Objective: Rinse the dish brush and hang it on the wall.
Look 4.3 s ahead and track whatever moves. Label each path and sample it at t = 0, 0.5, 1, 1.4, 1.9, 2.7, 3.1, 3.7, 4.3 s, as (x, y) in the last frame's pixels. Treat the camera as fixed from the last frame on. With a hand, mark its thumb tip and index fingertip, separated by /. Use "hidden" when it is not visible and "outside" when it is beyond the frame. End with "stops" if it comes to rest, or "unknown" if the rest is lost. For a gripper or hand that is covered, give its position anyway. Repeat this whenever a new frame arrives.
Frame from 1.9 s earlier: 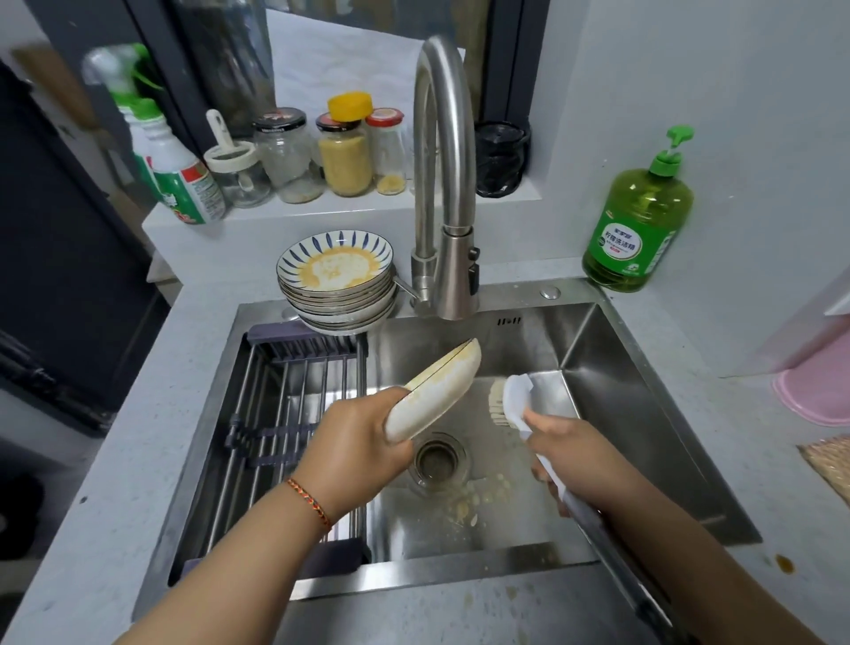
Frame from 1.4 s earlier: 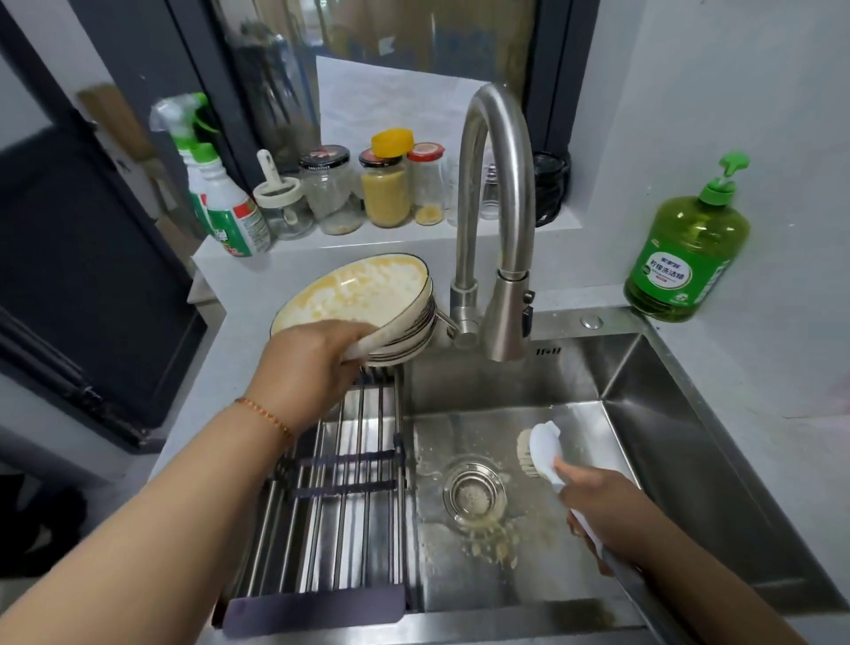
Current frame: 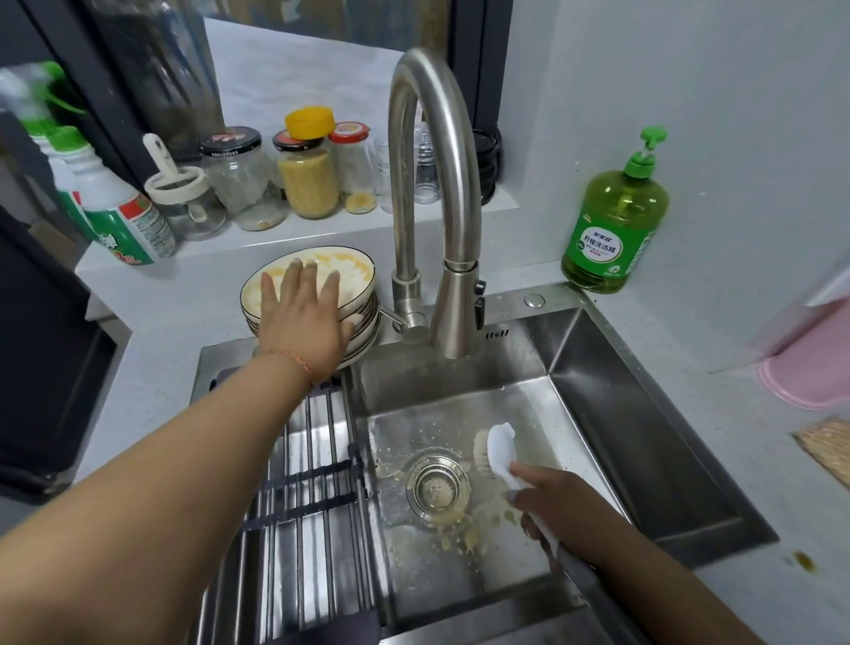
white dish brush with grey handle: (547, 535) (503, 497) (501, 488) (508, 488) (497, 488) (533, 475) (523, 472) (580, 431) (589, 396)
left hand: (348, 312)/(331, 277) (381, 333)/(390, 307) (378, 320)/(382, 311) (381, 329)/(385, 319) (382, 365)/(374, 357) (461, 384)/(481, 383) (423, 396)/(455, 396) (476, 411)/(485, 415) (469, 429)/(481, 424)
right hand: (509, 497)/(493, 480) (483, 468)/(460, 469) (481, 458)/(457, 457) (486, 453)/(462, 456) (475, 454)/(460, 465) (509, 438)/(489, 439) (494, 447)/(470, 449) (521, 438)/(512, 437) (535, 411)/(540, 413)

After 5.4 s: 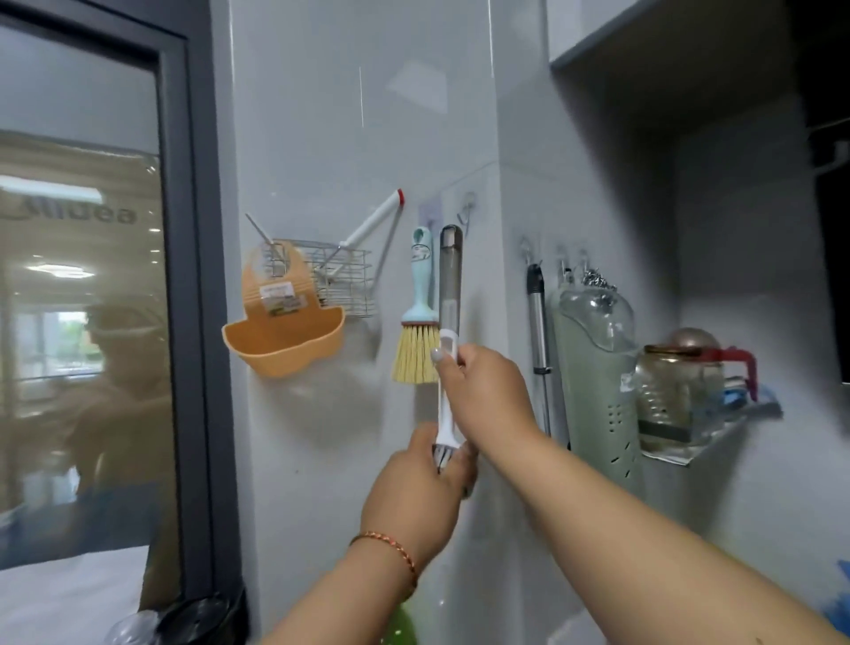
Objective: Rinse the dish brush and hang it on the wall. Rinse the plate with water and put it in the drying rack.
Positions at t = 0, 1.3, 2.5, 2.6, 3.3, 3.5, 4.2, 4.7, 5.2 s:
white dish brush with grey handle: (449, 348) (430, 370) hidden hidden hidden hidden hidden hidden hidden
left hand: (467, 437)/(450, 458) (407, 626)/(388, 605) outside outside outside unknown
right hand: (438, 343)/(453, 383) (393, 551)/(401, 547) outside outside outside outside outside outside outside

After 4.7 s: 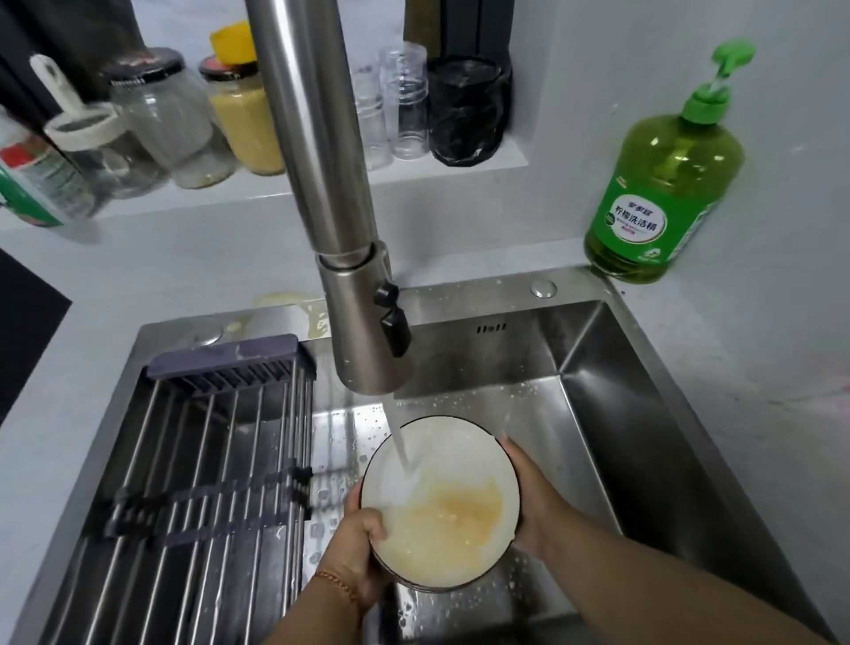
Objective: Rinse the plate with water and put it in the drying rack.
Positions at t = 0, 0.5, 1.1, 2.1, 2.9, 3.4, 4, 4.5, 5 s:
white plate with dark rim: (440, 501) (434, 507) (428, 513) (423, 490) (424, 467) (418, 470) (399, 484) (432, 471) (437, 477)
stack of plates: (440, 588) hidden hidden outside stops
left hand: (392, 545)/(399, 483) (389, 548)/(391, 482) (365, 532)/(348, 525) (342, 474)/(400, 481) (338, 450)/(393, 443) (347, 443)/(391, 437) (350, 450)/(380, 456) (432, 458)/(406, 428) (401, 383)/(419, 399)
right hand: (502, 435)/(460, 456) (491, 444)/(454, 469) (486, 464)/(496, 465) (384, 565)/(357, 515) (360, 521)/(332, 459) (402, 498)/(426, 427) (402, 492)/(427, 436) (437, 514)/(428, 487) (422, 528)/(424, 500)

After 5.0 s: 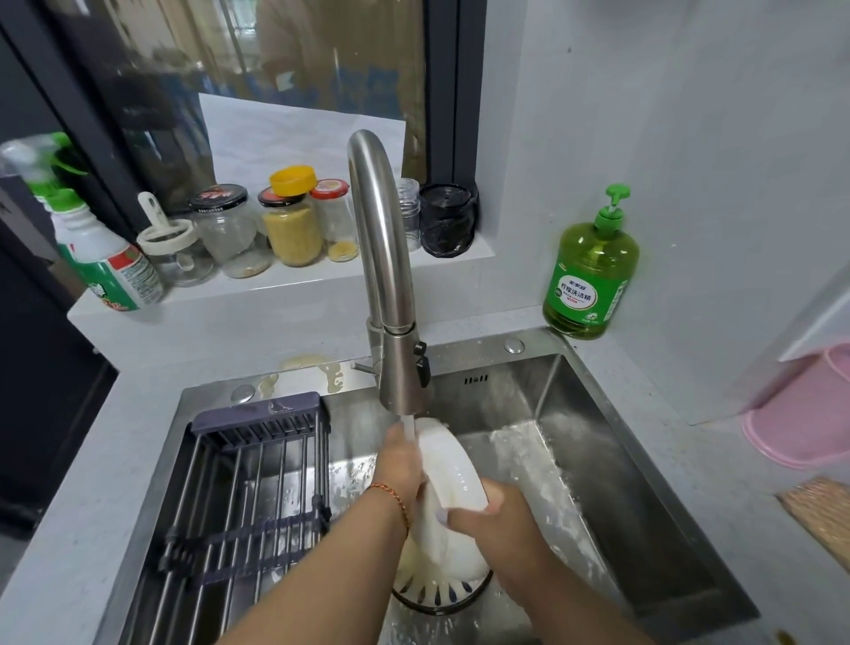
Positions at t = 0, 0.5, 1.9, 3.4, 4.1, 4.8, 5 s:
white plate with dark rim: (448, 479) (438, 461) (393, 500) (439, 514) (415, 520) (417, 471) (422, 487)
left hand: (411, 422)/(424, 436) (393, 450)/(401, 467) (389, 505)/(371, 467) (441, 450)/(429, 412) (449, 476)/(441, 434) (370, 437)/(395, 451) (365, 451)/(386, 449)
right hand: (439, 521)/(438, 504) (468, 464)/(449, 451) (408, 416)/(409, 429) (463, 482)/(437, 480) (453, 484)/(426, 481) (415, 504)/(416, 492) (388, 576)/(370, 536)

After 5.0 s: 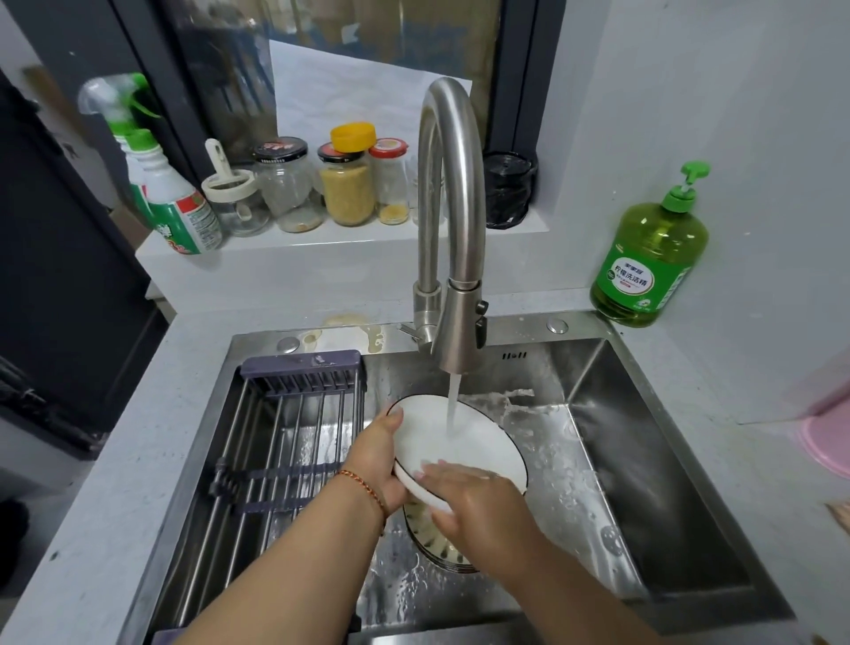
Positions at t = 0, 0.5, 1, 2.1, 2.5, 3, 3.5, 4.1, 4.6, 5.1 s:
white plate with dark rim: (457, 450) (451, 448) (460, 446) (405, 445) (354, 420) (248, 409) (257, 421) (245, 426) (238, 426) (238, 426)
plate with blue petal pattern: (438, 532) (438, 532) (438, 532) (438, 532) (438, 532) (438, 532) (438, 532) (438, 532) (461, 498) (465, 497)
left hand: (405, 409)/(424, 410) (396, 410)/(405, 391) (394, 412)/(404, 398) (360, 444)/(384, 383) (304, 413)/(323, 339) (213, 388)/(222, 354) (232, 404)/(222, 380) (211, 399)/(179, 377) (412, 518)/(411, 519) (414, 518)/(415, 524)
right hand: (421, 526)/(406, 487) (431, 439)/(439, 393) (403, 464)/(383, 419) (476, 559)/(496, 561) (477, 555)/(496, 565) (474, 551)/(495, 572) (476, 549)/(496, 584) (478, 554)/(493, 567) stops

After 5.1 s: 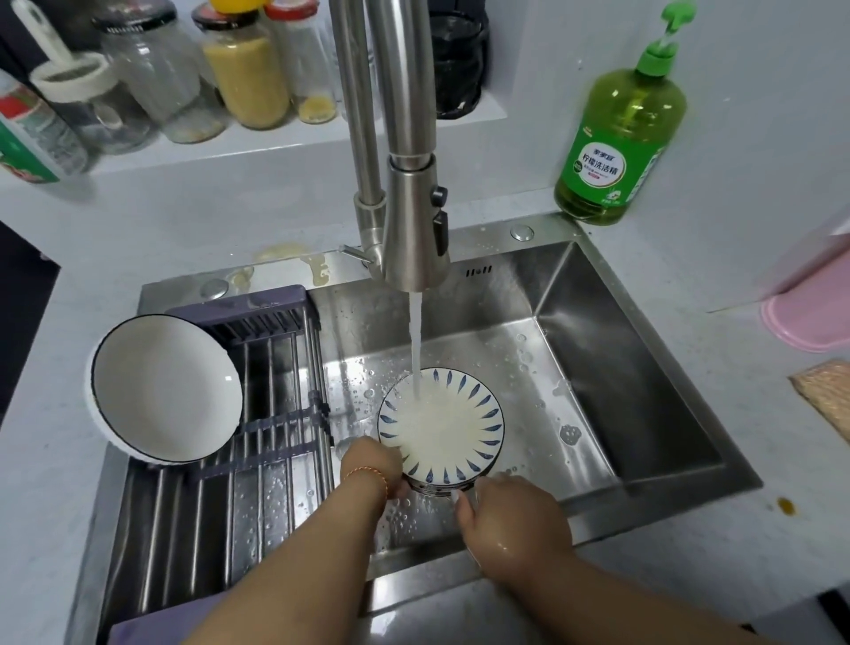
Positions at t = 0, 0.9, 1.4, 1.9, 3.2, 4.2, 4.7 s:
plate with blue petal pattern: (441, 427) (439, 428) (438, 425) (439, 427) (432, 412) (431, 382) (405, 377)
left hand: (390, 453)/(392, 460) (396, 458)/(392, 466) (394, 454)/(390, 461) (396, 455)/(394, 461) (398, 430)/(404, 433) (366, 376)/(386, 370) (347, 360)/(373, 343)
right hand: (456, 486)/(474, 492) (455, 485)/(471, 495) (451, 483)/(470, 489) (447, 476)/(448, 454) (482, 390)/(482, 376) (413, 424)/(382, 398) (426, 380)/(424, 341)

